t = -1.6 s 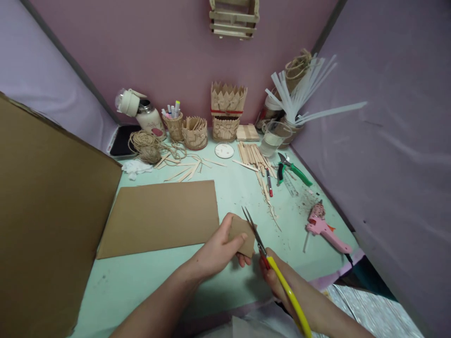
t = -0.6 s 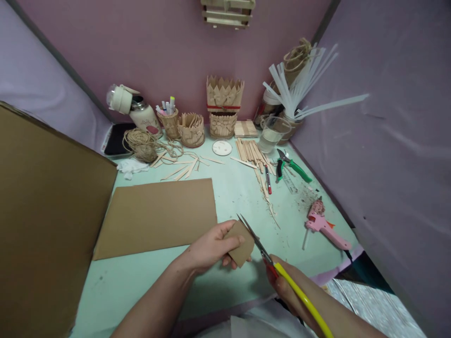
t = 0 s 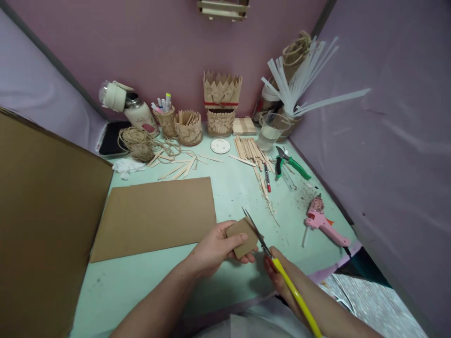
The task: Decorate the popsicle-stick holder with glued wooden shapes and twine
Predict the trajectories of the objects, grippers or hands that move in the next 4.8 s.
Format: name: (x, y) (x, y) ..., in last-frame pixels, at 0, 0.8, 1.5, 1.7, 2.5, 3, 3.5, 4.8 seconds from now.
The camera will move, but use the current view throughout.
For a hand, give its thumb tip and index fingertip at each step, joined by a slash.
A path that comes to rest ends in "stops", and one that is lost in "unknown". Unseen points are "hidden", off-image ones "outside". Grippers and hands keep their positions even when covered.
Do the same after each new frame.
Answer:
scissors with red and yellow handles: (272, 258) (280, 267) (282, 271) (281, 265) (282, 266) (279, 268) (279, 260) (281, 267)
small cardboard disc: (242, 238) (241, 240) (241, 249) (242, 239) (243, 241) (245, 246) (245, 235) (244, 247)
left hand: (252, 232)/(248, 234) (249, 237)/(248, 240) (251, 247)/(247, 252) (249, 237)/(247, 246) (252, 241)/(249, 249) (256, 244)/(253, 244) (252, 231)/(252, 230) (254, 240)/(248, 250)
right hand: (269, 270)/(266, 275) (274, 277)/(281, 292) (276, 280)/(286, 293) (276, 280)/(285, 288) (273, 276)/(287, 286) (272, 289)/(283, 286) (270, 272)/(281, 277) (274, 275)/(286, 285)

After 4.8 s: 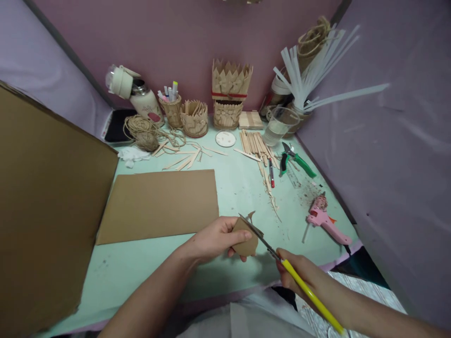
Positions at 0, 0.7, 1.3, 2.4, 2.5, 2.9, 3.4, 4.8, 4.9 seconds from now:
scissors with red and yellow handles: (280, 259) (280, 255) (281, 253) (280, 252) (280, 251) (287, 217) (310, 222) (255, 183) (254, 184)
small cardboard disc: (245, 238) (245, 235) hidden (248, 241) (247, 241) (245, 224) (242, 212) (223, 192) (224, 194)
curved cardboard offcut strip: (254, 223) (253, 217) hidden (253, 215) (252, 222) (259, 225) (261, 224) (235, 207) (236, 208)
right hand: (274, 265)/(284, 276) (276, 264)/(282, 272) (279, 268)/(284, 272) (271, 270)/(284, 270) (274, 263)/(286, 269) (271, 222)/(278, 236) (290, 223)/(280, 221) (235, 193)/(242, 191) (233, 193)/(242, 191)

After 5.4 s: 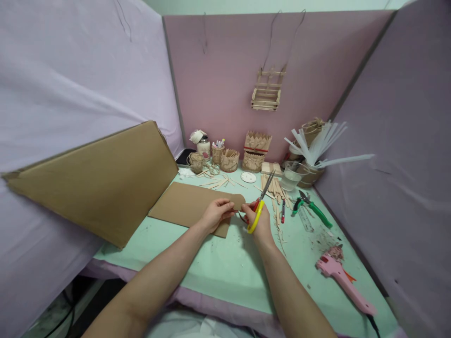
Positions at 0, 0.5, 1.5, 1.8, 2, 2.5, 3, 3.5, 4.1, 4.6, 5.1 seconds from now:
scissors with red and yellow handles: (260, 202) (259, 202) (239, 208) (239, 210) (239, 210) (238, 211) (241, 214) (257, 201) (245, 209) (255, 211) (252, 208)
small cardboard disc: (237, 202) (237, 202) (218, 192) (217, 194) (217, 195) (218, 196) (219, 197) (221, 198) (222, 197) (219, 198) (219, 214)
curved cardboard offcut strip: (241, 217) (241, 217) hidden hidden hidden hidden hidden (234, 203) stops
left hand: (236, 202)/(231, 203) (237, 204)/(234, 203) (221, 192)/(221, 189) (219, 192)/(220, 192) (219, 193)/(220, 193) (221, 194)/(221, 194) (223, 194)/(224, 195) (224, 197)/(224, 197) (222, 193)/(221, 197) (220, 201)/(220, 192) (216, 213)/(222, 207)
right hand: (242, 203)/(250, 205) (241, 204)/(248, 206) (233, 214)/(239, 207) (230, 220)/(239, 212) (230, 220)/(239, 213) (230, 219)/(240, 215) (233, 218)/(242, 216) (251, 197)/(248, 208) (238, 214)/(244, 211) (255, 213)/(261, 212) (252, 215)/(257, 210)

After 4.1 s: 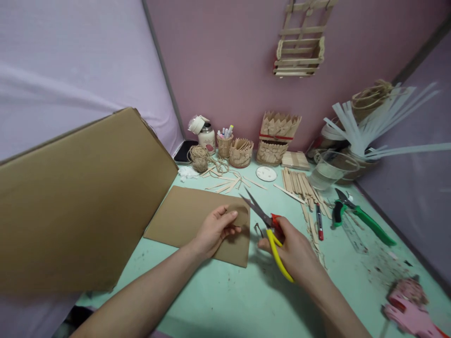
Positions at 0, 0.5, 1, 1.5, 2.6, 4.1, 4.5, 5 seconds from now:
scissors with red and yellow handles: (271, 228) (281, 223) (277, 220) (274, 219) stops
small cardboard disc: (237, 215) (232, 210) (234, 234) (237, 246) hidden (239, 254) (240, 252) (240, 257)
left hand: (239, 212)/(236, 213) (234, 215)/(232, 200) (231, 236)/(237, 223) (230, 248)/(239, 235) unknown
right hand: (262, 238)/(270, 230) (282, 228)/(289, 225) (278, 231)/(284, 222) (275, 230)/(282, 219) (266, 232)/(258, 231) (249, 258)/(246, 256) (253, 254)/(243, 255) (256, 257)/(243, 257)

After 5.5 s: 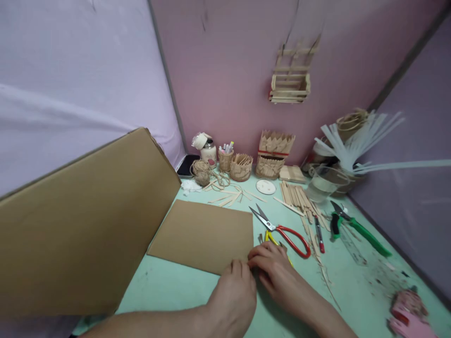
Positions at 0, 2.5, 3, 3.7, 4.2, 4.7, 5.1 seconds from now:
red and grey pen: (319, 235) (319, 235) (319, 235) (319, 235) (319, 235) (324, 234) (284, 242)
right hand: (260, 269)/(247, 273) (228, 147)/(225, 148) (224, 145)/(223, 144) (293, 247)/(293, 251) (343, 243)/(338, 248) (331, 230)/(331, 231) (268, 238)/(267, 244)

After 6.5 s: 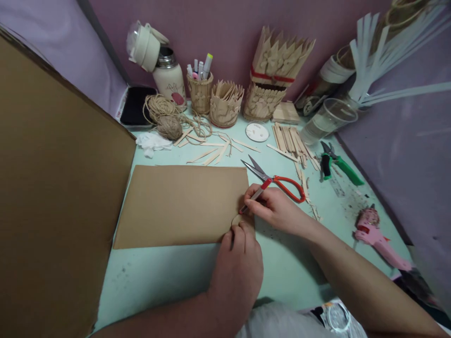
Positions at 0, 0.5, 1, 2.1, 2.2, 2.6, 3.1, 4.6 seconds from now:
red and grey pen: (256, 195) (277, 207) (290, 238) (281, 276) (283, 285) (256, 292) (246, 281) (293, 232)
left hand: (250, 246)/(248, 232) (249, 246)/(248, 231) (239, 244)/(246, 236) (243, 237)/(250, 242) (244, 238)/(250, 244) (237, 244)/(243, 252) (240, 246)/(241, 255) (261, 251)/(254, 232)
right hand: (247, 201)/(246, 210) (264, 210)/(259, 215) (272, 232)/(269, 233) (266, 263)/(259, 264) (267, 268)/(260, 269) (247, 276)/(238, 266) (244, 264)/(233, 252) (269, 224)/(268, 229)

